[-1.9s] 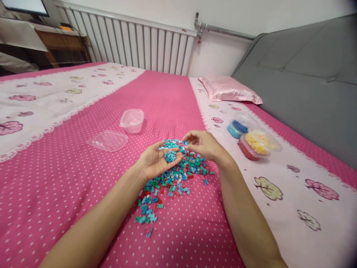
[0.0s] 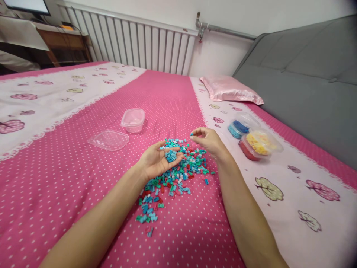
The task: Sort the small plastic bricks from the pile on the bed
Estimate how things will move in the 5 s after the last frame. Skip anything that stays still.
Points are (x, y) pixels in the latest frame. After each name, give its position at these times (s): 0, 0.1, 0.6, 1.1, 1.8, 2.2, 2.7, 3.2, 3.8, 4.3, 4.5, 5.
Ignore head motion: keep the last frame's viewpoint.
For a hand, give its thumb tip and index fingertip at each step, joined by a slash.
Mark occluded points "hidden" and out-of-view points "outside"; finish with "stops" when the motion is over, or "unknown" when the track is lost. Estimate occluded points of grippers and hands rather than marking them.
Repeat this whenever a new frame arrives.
right hand: (190, 137)/(191, 135) (186, 140)/(186, 137) (194, 139)/(191, 135) (208, 153)/(201, 150) (198, 149)/(194, 145) (198, 149)/(194, 147) (189, 145)/(188, 142) (192, 144)/(187, 139) (209, 163)/(204, 158) (207, 165)/(204, 161) (208, 159)/(203, 157) (205, 157)/(202, 155)

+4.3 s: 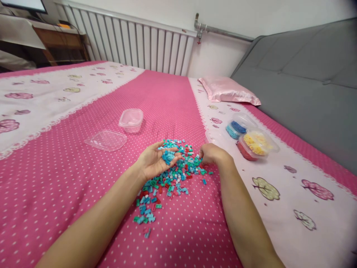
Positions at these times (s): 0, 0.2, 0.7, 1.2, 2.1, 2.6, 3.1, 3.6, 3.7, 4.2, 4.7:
right hand: (205, 166)/(202, 162) (206, 160)/(201, 157) (204, 158)/(200, 155) (195, 149)/(194, 147) (192, 141)/(189, 139) (200, 157)/(196, 155) (196, 150)/(194, 149) (175, 149)/(173, 146) (180, 144)/(176, 141) (220, 129)/(219, 124) (221, 155)/(223, 145)

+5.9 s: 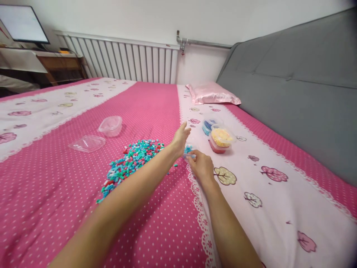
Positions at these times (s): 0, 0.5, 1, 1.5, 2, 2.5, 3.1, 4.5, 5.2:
pile of mixed small bricks: (134, 160) (134, 160) (134, 160) (134, 160) (134, 160) (134, 160) (134, 160) (143, 156) (147, 159)
left hand: (186, 123)/(194, 127) (75, 166)/(79, 145) (81, 198)/(84, 180) (76, 200)/(82, 184) (76, 198)/(81, 182) (79, 197)/(82, 182) (78, 201)/(80, 183) (145, 145)/(146, 144) (130, 127)/(136, 133)
right hand: (190, 157)/(188, 154) (193, 155)/(200, 146) (171, 174)/(177, 164) (161, 189)/(175, 173) (156, 189)/(172, 175) (156, 189)/(172, 174) (156, 190)/(172, 175) (147, 147)/(147, 141) (162, 144)/(159, 140)

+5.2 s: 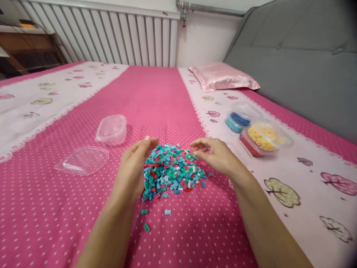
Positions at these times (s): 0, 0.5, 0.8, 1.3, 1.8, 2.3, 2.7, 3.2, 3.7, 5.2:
bunch of light blue bricks: hidden hidden hidden hidden hidden (175, 157) (160, 154) stops
left hand: (152, 136)/(158, 141) (143, 142)/(160, 139) (143, 143)/(159, 141) (142, 144)/(159, 141) (148, 142)/(168, 140) (156, 144)/(178, 144) (137, 143)/(159, 138) stops
right hand: (194, 152)/(189, 147) (187, 166)/(176, 157) (188, 164)/(177, 159) (184, 164)/(174, 162) (185, 149)/(181, 145) (193, 140)/(189, 135) (187, 166)/(180, 158) (187, 167)/(182, 163) (187, 162)/(182, 159) (186, 168)/(180, 160)

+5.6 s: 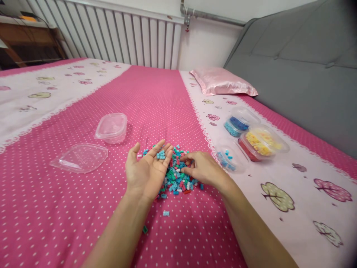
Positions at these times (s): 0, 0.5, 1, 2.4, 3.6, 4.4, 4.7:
bunch of light blue bricks: (161, 156) (161, 155) (161, 156) (175, 162) (163, 158) (167, 160) (175, 163)
left hand: (142, 144)/(162, 141) (143, 144)/(162, 142) (144, 145)/(163, 141) (160, 147)/(178, 145) (147, 145)/(166, 143) (151, 145)/(170, 143) (160, 146)/(181, 145)
right hand: (182, 170)/(180, 162) (183, 171)/(180, 163) (186, 173)/(183, 166) (187, 161)/(183, 156) (196, 162)/(190, 158) (189, 150)/(187, 146) (185, 153)/(181, 149)

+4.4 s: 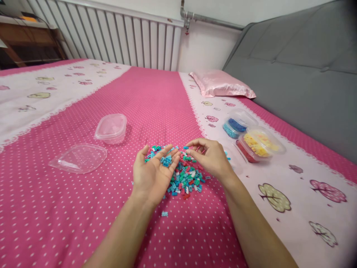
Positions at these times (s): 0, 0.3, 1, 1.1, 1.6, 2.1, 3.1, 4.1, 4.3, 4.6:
bunch of light blue bricks: (166, 161) (174, 164) (166, 159) (166, 159) (166, 160) (166, 159) (183, 169) (169, 162) stops
left hand: (151, 146)/(169, 144) (159, 147)/(180, 146) (152, 146)/(169, 145) (152, 147)/(169, 145) (152, 147)/(169, 145) (152, 147)/(168, 144) (171, 153)/(191, 153) (159, 150)/(174, 150) stops
right hand: (188, 151)/(186, 147) (184, 154)/(180, 150) (211, 185)/(203, 172) (211, 185)/(203, 174) (203, 179)/(198, 176) (202, 176)/(197, 173) (193, 168)/(182, 164) (200, 174)/(197, 170) (202, 173)/(198, 173) (203, 168)/(198, 167)

